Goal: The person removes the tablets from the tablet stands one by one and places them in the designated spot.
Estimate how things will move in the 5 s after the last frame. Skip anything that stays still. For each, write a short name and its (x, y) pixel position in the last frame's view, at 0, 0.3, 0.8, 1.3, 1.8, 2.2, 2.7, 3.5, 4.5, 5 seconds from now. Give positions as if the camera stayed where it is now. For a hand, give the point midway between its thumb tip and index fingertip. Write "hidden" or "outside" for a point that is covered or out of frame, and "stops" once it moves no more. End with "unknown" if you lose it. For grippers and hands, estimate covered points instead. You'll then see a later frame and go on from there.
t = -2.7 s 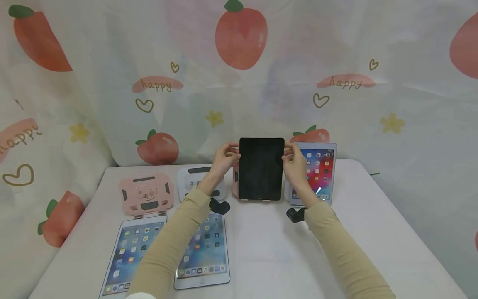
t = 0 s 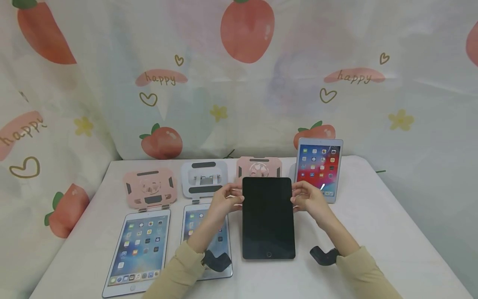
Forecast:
black tablet: (267, 218) (268, 223) (267, 227) (266, 230) (265, 232) (264, 235) stops
left hand: (252, 192) (251, 197) (250, 202) (249, 205) (247, 206) (248, 208) (248, 209) (247, 209) (262, 207) (276, 201)
right hand: (299, 191) (297, 196) (296, 200) (293, 203) (292, 206) (291, 209) (291, 210) (292, 210) (300, 211) (314, 208)

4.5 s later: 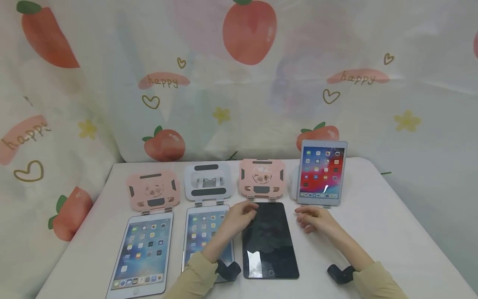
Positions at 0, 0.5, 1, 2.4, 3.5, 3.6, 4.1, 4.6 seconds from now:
left hand: (265, 209) (279, 203) (291, 194) (307, 162) (308, 151) stops
right hand: (304, 213) (318, 210) (331, 201) (360, 155) (352, 151) stops

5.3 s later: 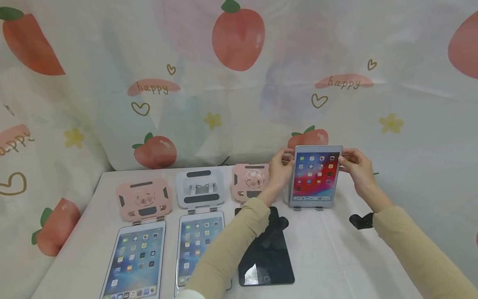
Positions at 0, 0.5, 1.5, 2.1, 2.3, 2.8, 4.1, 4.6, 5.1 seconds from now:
white tablet with red and blue screen: (315, 177) (318, 178) (330, 203) (331, 222) (331, 228) (331, 236) (328, 243) (329, 248) (328, 249)
left hand: (302, 156) (303, 157) (313, 181) (313, 198) (312, 203) (311, 211) (305, 217) (305, 221) (306, 224)
right hand: (347, 154) (350, 156) (365, 179) (364, 193) (362, 196) (357, 203) (350, 210) (349, 216) (347, 217)

